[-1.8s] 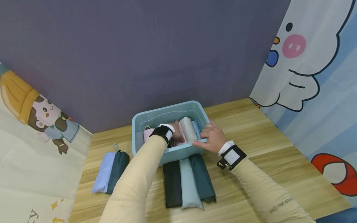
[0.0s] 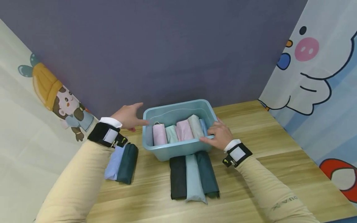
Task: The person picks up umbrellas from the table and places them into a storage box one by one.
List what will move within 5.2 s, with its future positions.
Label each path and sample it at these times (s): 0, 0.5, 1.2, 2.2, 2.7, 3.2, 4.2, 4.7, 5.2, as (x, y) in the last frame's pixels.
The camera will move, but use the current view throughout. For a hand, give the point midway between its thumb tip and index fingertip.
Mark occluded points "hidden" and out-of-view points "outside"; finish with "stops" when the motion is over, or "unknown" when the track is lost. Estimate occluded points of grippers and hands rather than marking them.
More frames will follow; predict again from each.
periwinkle blue folded umbrella: (114, 164) (114, 164) (117, 161) (119, 155) (120, 155) (120, 155) (115, 156) (116, 146) (124, 131)
left hand: (146, 113) (118, 136) (112, 158) (118, 159) (118, 158) (118, 159) (114, 155) (116, 141) (122, 124)

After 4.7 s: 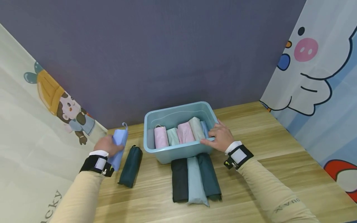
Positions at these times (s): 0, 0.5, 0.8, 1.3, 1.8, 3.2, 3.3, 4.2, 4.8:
periwinkle blue folded umbrella: (118, 149) (125, 134) (134, 125) (158, 115) (170, 118) (177, 133) stops
left hand: (118, 144) (124, 127) (133, 116) (157, 100) (170, 104) (177, 125) (177, 128) (179, 132) (179, 131)

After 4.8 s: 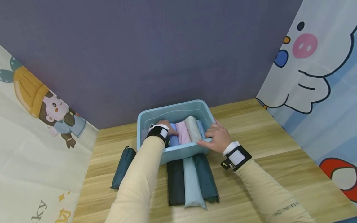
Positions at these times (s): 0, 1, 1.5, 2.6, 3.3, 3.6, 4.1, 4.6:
left hand: (175, 131) (149, 110) (136, 119) (160, 168) (174, 173) (174, 170) (174, 172) (173, 172)

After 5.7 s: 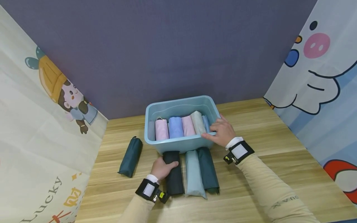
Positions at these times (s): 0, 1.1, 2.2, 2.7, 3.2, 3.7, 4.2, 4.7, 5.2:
black folded umbrella: (173, 173) (166, 172) (184, 109) (192, 112) (200, 118) (202, 120) stops
left hand: (173, 162) (169, 154) (183, 95) (192, 102) (201, 109) (203, 112) (205, 115) (204, 117) (204, 120)

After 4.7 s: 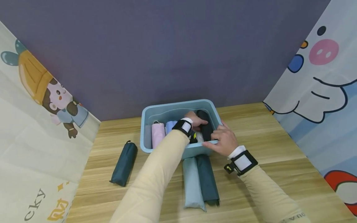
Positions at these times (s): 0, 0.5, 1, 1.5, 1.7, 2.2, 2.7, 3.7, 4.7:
dark green folded umbrella: (124, 164) (124, 164) (124, 164) (124, 164) (124, 164) (124, 164) (124, 164) (124, 164) (124, 172)
left hand: (205, 122) (205, 125) (205, 123) (203, 121) (200, 117) (189, 113) (158, 113) (129, 144) (134, 152)

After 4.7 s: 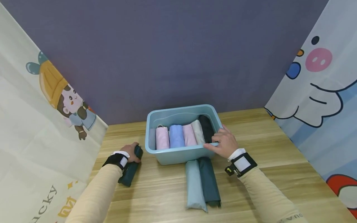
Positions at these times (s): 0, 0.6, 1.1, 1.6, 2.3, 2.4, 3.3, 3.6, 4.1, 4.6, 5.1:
dark green folded umbrella: (131, 166) (132, 166) (129, 164) (125, 161) (124, 143) (127, 141) (165, 119) (176, 115) (186, 114) (190, 121) (194, 125)
left hand: (139, 154) (138, 153) (135, 151) (129, 143) (124, 117) (126, 114) (161, 99) (172, 97) (185, 98) (190, 108) (196, 115)

